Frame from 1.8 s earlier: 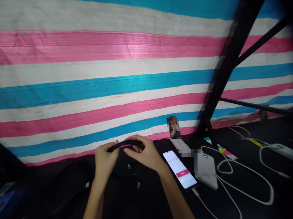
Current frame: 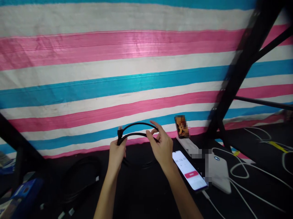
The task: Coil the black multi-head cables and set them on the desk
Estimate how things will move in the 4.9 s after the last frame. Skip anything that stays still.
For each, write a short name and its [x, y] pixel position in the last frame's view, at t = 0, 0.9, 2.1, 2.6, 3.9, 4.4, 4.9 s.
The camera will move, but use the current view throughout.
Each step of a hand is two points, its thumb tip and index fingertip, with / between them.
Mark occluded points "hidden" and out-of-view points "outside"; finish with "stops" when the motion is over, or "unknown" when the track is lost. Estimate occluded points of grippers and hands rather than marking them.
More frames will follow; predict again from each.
black multi-head cable: [139, 141] [127, 144] [134, 157] [135, 158] stops
black multi-head cable: [80, 181] [80, 181] [80, 181] [80, 181] [80, 181] [76, 186] [75, 188]
left hand: [127, 136]/[124, 147] [117, 138]/[108, 147] unknown
right hand: [147, 131]/[150, 121] [136, 136]/[141, 144] [143, 155]/[145, 154] [145, 152]/[150, 158] unknown

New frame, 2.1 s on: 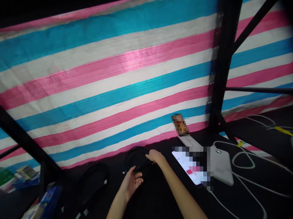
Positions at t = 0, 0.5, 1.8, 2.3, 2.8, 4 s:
black multi-head cable: [93, 184] [93, 184] [93, 184] [89, 188] [88, 190] outside
right hand: [145, 156]/[147, 155] [147, 153]/[153, 159] unknown

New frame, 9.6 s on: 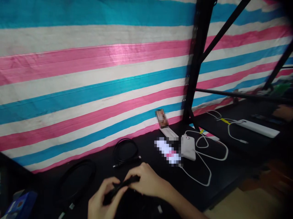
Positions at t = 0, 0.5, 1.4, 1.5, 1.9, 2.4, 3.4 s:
black multi-head cable: [126, 190] [121, 162] [122, 170] [123, 171] [119, 174] [127, 153] [127, 152]
left hand: [127, 190]/[120, 185] [119, 176]/[116, 175] [113, 180]/[105, 178] [115, 180]/[106, 177] [106, 176]/[110, 182] [116, 154]/[117, 156] [105, 162]/[98, 159]
right hand: [129, 187]/[123, 184] [132, 151]/[129, 160] [136, 157]/[132, 157] [136, 157]/[132, 157] [130, 162]/[128, 157] [135, 152]/[134, 154] [138, 150]/[140, 143]

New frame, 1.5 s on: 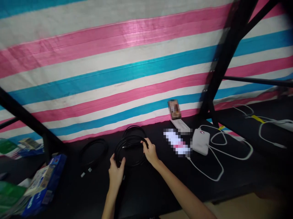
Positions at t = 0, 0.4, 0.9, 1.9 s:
black multi-head cable: [131, 152] [127, 153] [135, 137] [135, 137]
left hand: [123, 157]/[116, 154] [116, 152]/[119, 158] [125, 137]/[126, 139] [115, 143]/[109, 139]
right hand: [143, 142]/[140, 141] [137, 145]/[136, 141] [143, 137]/[142, 139] [146, 136]/[148, 131]

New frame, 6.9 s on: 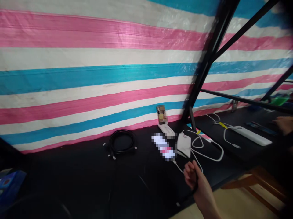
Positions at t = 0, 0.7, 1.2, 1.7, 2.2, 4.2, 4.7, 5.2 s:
black multi-head cable: [130, 195] [134, 185] [137, 186] [120, 167] [116, 146] [103, 131] [124, 131] [122, 125]
right hand: [191, 160]/[192, 169] [180, 164]/[171, 158] [153, 188]/[151, 168] [130, 181]/[116, 176] [125, 140]/[127, 129] [131, 121]/[129, 128] [130, 120]/[121, 120] [135, 120]/[132, 116]

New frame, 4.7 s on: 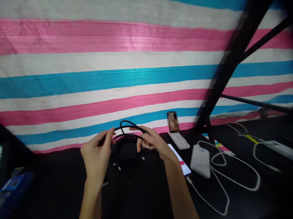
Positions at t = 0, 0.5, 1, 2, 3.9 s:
black multi-head cable: [133, 143] [130, 136] [114, 124] [116, 136] [116, 133]
left hand: [111, 130]/[112, 136] [115, 132]/[113, 142] [102, 130]/[94, 148] [96, 128]/[88, 147] unknown
right hand: [140, 132]/[130, 129] [146, 131]/[142, 126] [135, 125]/[140, 139] [131, 130]/[138, 140] [185, 113]/[176, 117]

